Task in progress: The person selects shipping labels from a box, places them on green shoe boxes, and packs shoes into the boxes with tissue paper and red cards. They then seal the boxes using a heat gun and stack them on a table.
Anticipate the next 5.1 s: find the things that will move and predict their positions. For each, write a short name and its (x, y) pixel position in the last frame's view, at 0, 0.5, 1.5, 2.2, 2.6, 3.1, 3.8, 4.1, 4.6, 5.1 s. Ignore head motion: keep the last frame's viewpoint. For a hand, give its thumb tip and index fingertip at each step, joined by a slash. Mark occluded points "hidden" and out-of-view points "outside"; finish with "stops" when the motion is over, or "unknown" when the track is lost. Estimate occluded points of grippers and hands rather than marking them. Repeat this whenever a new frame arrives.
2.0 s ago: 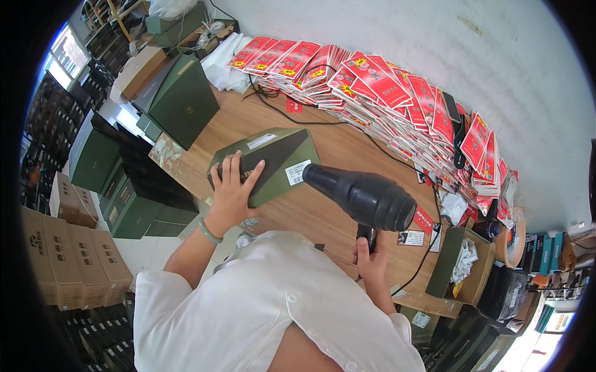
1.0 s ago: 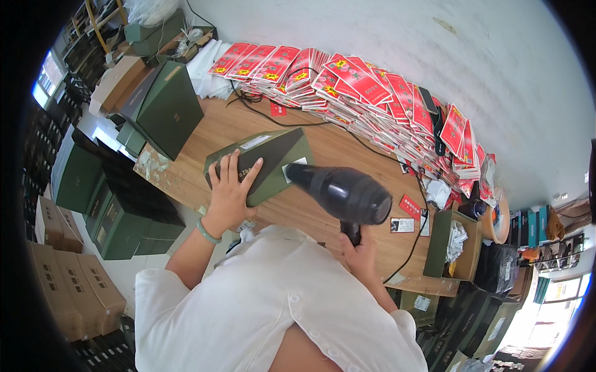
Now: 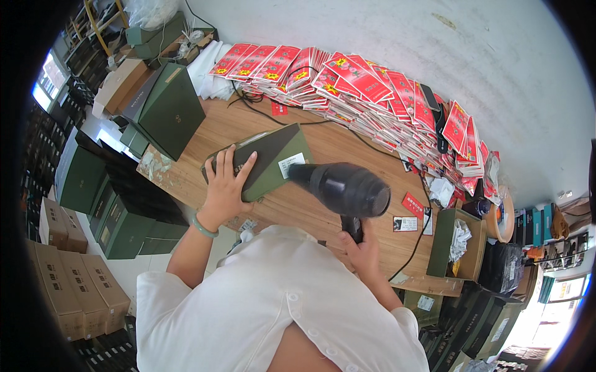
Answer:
black hair dryer: (346, 189) (342, 179) (340, 177) (352, 186) (350, 188) (349, 186) (344, 172) (343, 173) (346, 174) (349, 188)
right hand: (338, 233)/(356, 212) (334, 222)/(349, 206) (332, 222)/(351, 201) (338, 228)/(352, 213) (340, 231)/(353, 217) (339, 228)/(354, 213) (339, 215)/(353, 199) (333, 215)/(350, 198) (338, 217)/(351, 203) (339, 230)/(353, 215)

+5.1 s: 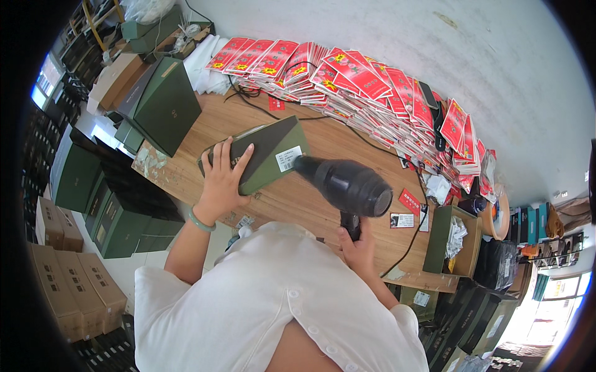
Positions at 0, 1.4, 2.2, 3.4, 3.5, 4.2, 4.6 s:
black hair dryer: (348, 186) (342, 166) (354, 175) (375, 189) stops
green shoe box: (257, 155) (256, 154) hidden (272, 186) (271, 187) (272, 194) (272, 194)
white barcode label: (289, 159) (285, 158) hidden (305, 192) (305, 192) (309, 200) (310, 200)
right hand: (338, 228)/(352, 213) (334, 211)/(349, 193) (343, 215)/(358, 199) (367, 196)/(372, 192) (364, 193)/(372, 187) (326, 187)/(320, 175) (327, 192)/(329, 183)

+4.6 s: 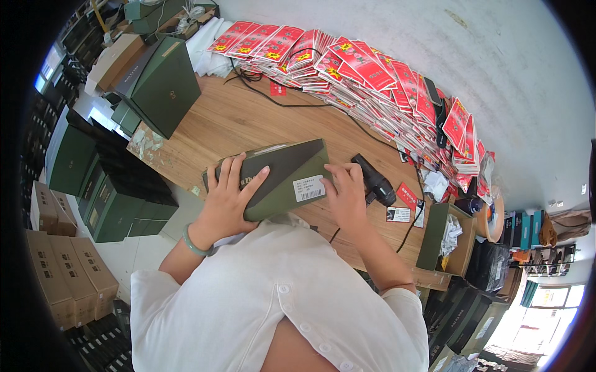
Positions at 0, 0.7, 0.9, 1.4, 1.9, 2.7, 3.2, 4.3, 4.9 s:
green shoe box: (270, 179) (270, 179) (270, 178) (270, 178) (272, 176) (318, 109) (278, 89) stops
green shoe box: (161, 86) (161, 86) (161, 86) (161, 86) (161, 86) (161, 86) (162, 85) (174, 126) (174, 126)
white barcode label: (309, 188) (308, 188) (308, 188) (307, 189) (313, 192) (337, 176) (268, 161) (190, 138) (190, 139)
left hand: (256, 220)/(265, 171) (256, 221)/(265, 170) (257, 220)/(265, 169) (259, 218)/(265, 168) (259, 216)/(267, 163) (317, 95)/(313, 51) (163, 88)/(158, 52) (151, 151)/(173, 125) (156, 151)/(175, 142)
right hand: (327, 180)/(330, 171) (322, 186)/(327, 179) (322, 186)/(327, 178) (324, 189)/(327, 188) (334, 197)/(337, 195) (321, 175)/(341, 170) (249, 155)/(269, 145) (182, 137)/(199, 128) (191, 129)/(201, 131)

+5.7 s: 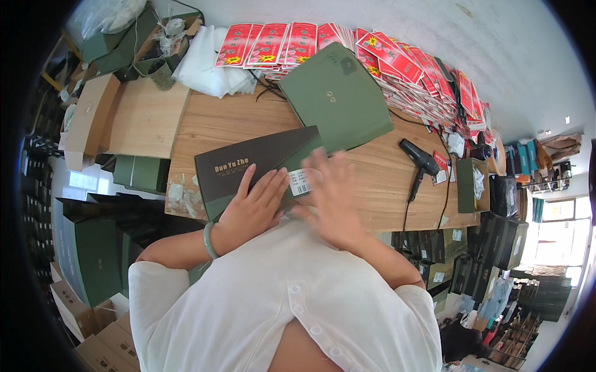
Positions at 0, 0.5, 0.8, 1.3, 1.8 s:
green shoe box: (261, 172) (263, 170) (264, 175) (260, 176) (294, 239)
white barcode label: (300, 181) (306, 179) (305, 178) (303, 177) (332, 245)
left hand: (278, 213)/(284, 180) (276, 209)/(278, 187) (259, 206)/(263, 191) (179, 157)/(185, 147) (231, 249)/(248, 235)
right hand: (296, 207)/(314, 159) (310, 189)/(331, 145) (268, 163)/(286, 121) (318, 130)/(335, 107) (337, 217)/(333, 187)

